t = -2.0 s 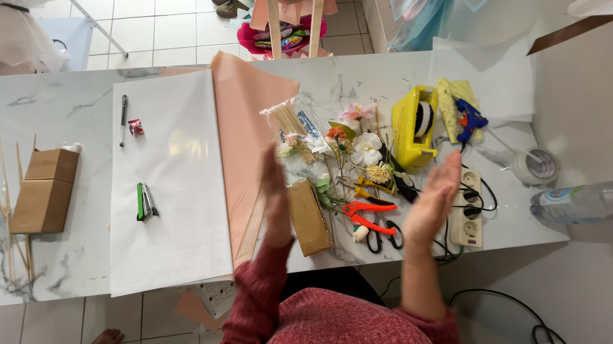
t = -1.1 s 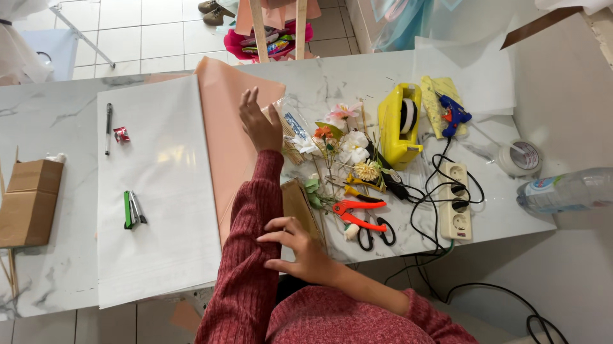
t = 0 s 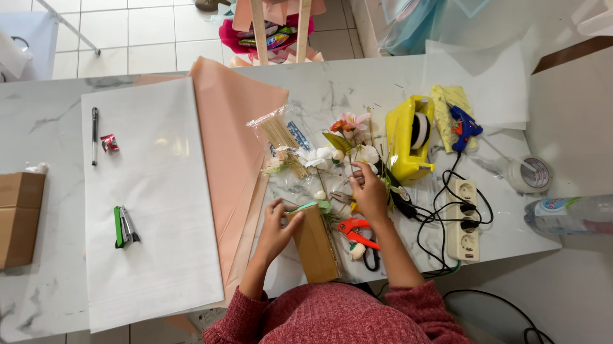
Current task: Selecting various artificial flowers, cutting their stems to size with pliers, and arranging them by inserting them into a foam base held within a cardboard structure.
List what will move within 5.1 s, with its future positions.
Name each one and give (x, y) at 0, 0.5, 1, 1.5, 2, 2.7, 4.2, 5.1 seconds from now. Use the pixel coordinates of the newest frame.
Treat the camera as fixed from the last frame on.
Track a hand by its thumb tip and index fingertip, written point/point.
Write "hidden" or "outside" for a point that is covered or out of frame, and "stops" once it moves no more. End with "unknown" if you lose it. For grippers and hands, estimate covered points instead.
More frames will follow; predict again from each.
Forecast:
cardboard-wrapped foam block: (314, 244) (289, 208) (282, 205) (293, 204) (276, 208) stops
white flower on a long wooden stem: (317, 158) (317, 158) (311, 159) (314, 155) (336, 128) (286, 133) (327, 191) (329, 196)
small orange flower sprig: (340, 126) (327, 130) stops
left hand: (304, 216)/(297, 209) (270, 188)/(253, 177) (268, 191)/(249, 172) (300, 203)/(293, 179) (336, 188)/(334, 180) (305, 164)/(303, 154) (313, 176)/(312, 170) (328, 194)/(322, 186)
right hand: (351, 181)/(352, 164) (335, 204)/(333, 197) (326, 198)/(327, 196) (323, 189)/(325, 186) (334, 170)/(335, 160) (328, 209)/(326, 206) (325, 185)/(326, 182) (325, 182)/(327, 176)

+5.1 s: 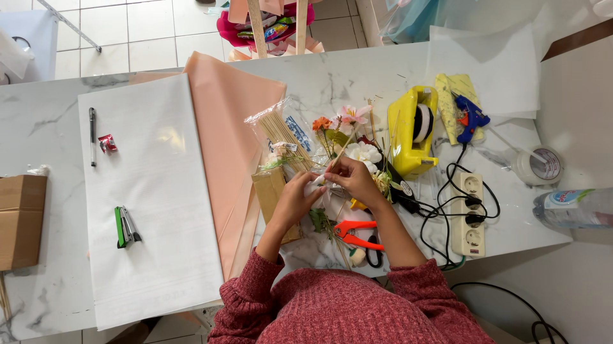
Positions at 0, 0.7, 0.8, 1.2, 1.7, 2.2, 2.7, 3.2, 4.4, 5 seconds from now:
white flower on a long wooden stem: (325, 192) (325, 192) (326, 192) (328, 192) (329, 189) (322, 183) (318, 144) (319, 116) (289, 125) (282, 131)
small orange flower sprig: (321, 124) (321, 124) (321, 124) (321, 124) (321, 124) (321, 124) (321, 124) (321, 124) (321, 124) (305, 126)
left hand: (326, 189)/(320, 181) (324, 187)/(315, 188) (325, 186)/(317, 187) (325, 186)/(317, 187) (328, 185)/(321, 184) (321, 182)/(309, 158) (330, 185)/(328, 177) (329, 194)/(327, 191) (315, 196)/(316, 191) (320, 195)/(324, 193)
right hand: (322, 177)/(324, 171) (321, 176)/(325, 174) (323, 176)/(325, 172) (327, 173)/(329, 172) (325, 173)/(327, 168) (345, 166)/(340, 158) (340, 180)/(336, 170) (329, 170)/(329, 159) (349, 161)/(348, 154) (337, 169)/(336, 163)

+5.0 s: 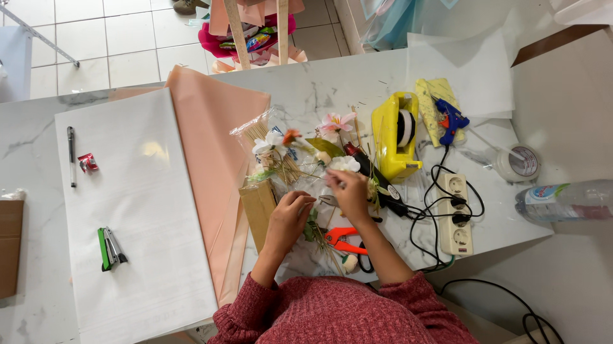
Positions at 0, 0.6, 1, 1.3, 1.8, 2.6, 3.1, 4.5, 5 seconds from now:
pink lily with a long green leaf: (337, 123) (337, 123) (339, 118) (336, 124) (336, 124) (331, 111) (345, 72) (260, 91) (243, 91)
orange-handled cutting pliers: (343, 239) (343, 239) (343, 239) (343, 239) (343, 239) (343, 239) (343, 239) (381, 228) (350, 198)
round white orchid bloom: (343, 166) (343, 166) (343, 166) (343, 166) (341, 185) stops
left hand: (310, 205)/(314, 202) (305, 206)/(309, 204) (321, 192)/(326, 188) (330, 195)/(334, 184) (322, 206)/(326, 182) (321, 205)/(324, 186) (323, 166)/(325, 160) (285, 163)/(283, 161) (285, 156)/(283, 154)
right hand: (325, 178)/(324, 172) (344, 153)/(338, 147) (353, 155)/(350, 129) (352, 154)/(349, 149) (345, 182)/(346, 189) (344, 156)/(346, 147) (333, 135)/(335, 124) (381, 227)/(379, 217) (342, 210)/(336, 193)

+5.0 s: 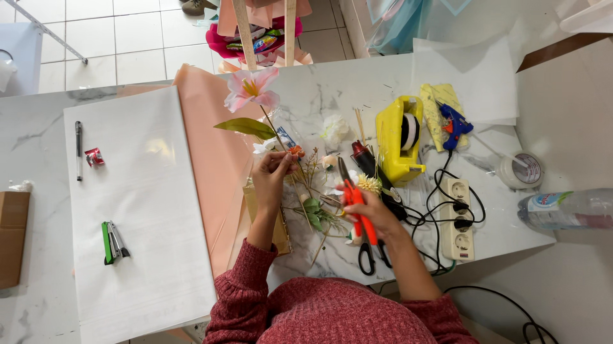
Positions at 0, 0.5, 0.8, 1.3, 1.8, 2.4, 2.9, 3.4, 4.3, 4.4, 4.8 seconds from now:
white flower on a long wooden stem: (265, 146) (265, 146) (265, 146) (265, 146) (265, 146) (265, 146) (265, 146) (265, 146) (299, 123) (293, 123) (285, 122)
pink lily with a long green leaf: (251, 90) (231, 101) (251, 99) (260, 98) (258, 102) (271, 104) (255, 123) (242, 143) (246, 149) stops
orange-handled cutting pliers: (353, 199) (329, 203) (332, 194) (334, 193) (334, 191) (335, 199) (338, 182) (345, 172) stops
left hand: (291, 155)/(288, 153) (295, 147)/(293, 146) (306, 152)/(303, 152) (313, 154)/(310, 153) (313, 154)/(310, 153) (313, 160)/(312, 159) (285, 191)/(282, 189) (270, 198)/(267, 195) (301, 178)/(300, 175) (306, 178)/(305, 175) (301, 175)/(300, 174)
right hand: (345, 210)/(339, 193) (319, 206)/(323, 210) (319, 192)/(319, 191) (324, 192)/(321, 189) (322, 189)/(326, 196) (321, 200)/(324, 205) (334, 198)/(340, 166) (299, 196)/(302, 193) (308, 190)/(308, 189) (309, 192)/(310, 190) (334, 184)/(348, 163)

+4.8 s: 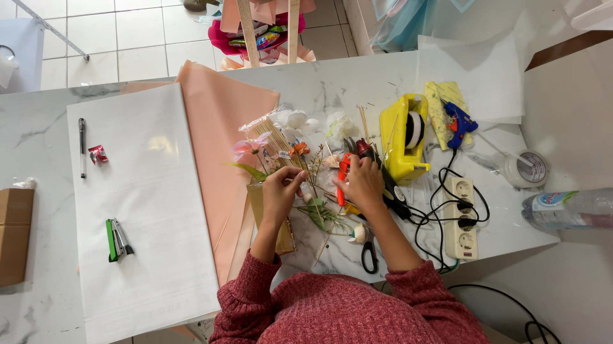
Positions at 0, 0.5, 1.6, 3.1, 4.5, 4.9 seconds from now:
white flower on a long wooden stem: (289, 119) (285, 118) (264, 108) (293, 111) (334, 141) (333, 141)
orange-handled cutting pliers: (346, 172) (349, 170) (332, 190) (342, 192) stops
left hand: (304, 173)/(303, 172) (303, 170)/(301, 171) (304, 142)/(303, 140) (322, 147)/(320, 147) (247, 197)/(235, 190) (267, 202)/(251, 188)
right hand: (337, 181)/(352, 160) (343, 188)/(356, 149) (321, 193)/(318, 185) (325, 193)/(329, 195) (314, 179)/(317, 171) (288, 198)/(289, 192)

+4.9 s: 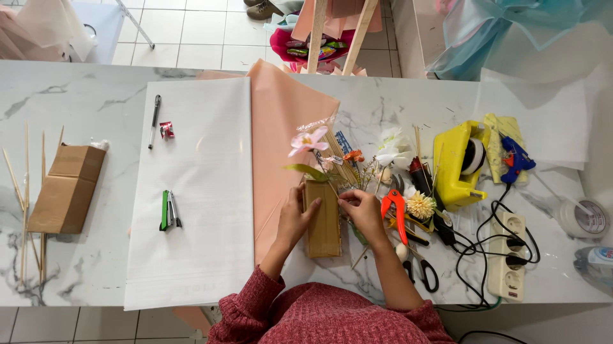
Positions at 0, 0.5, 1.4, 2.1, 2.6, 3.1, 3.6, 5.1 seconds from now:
cardboard-wrapped foam block: (322, 218) (304, 228) (307, 231) (308, 231) (309, 229) (309, 232) (309, 232) (321, 233)
white flower on a long wooden stem: (394, 153) (394, 153) (394, 153) (394, 153) (394, 153) (394, 153) (394, 153) (408, 148)
pink lily with a long green leaf: (308, 141) (392, 144) (388, 144) (387, 148) (375, 143) (366, 139) (361, 136) (330, 122)
left hand: (321, 201)/(306, 186) (316, 209)/(323, 187) (329, 213)/(328, 195) (329, 213)/(329, 195) (330, 213)/(331, 196) (331, 214)/(331, 197) (328, 212)/(330, 195) (331, 206)/(325, 190)
right hand: (338, 202)/(340, 196) (341, 182)/(341, 183) (340, 187)/(341, 188) (337, 189)/(338, 192) (334, 189)/(336, 190) (333, 193)/(334, 193) (330, 192)/(332, 191) (379, 183)/(379, 184)

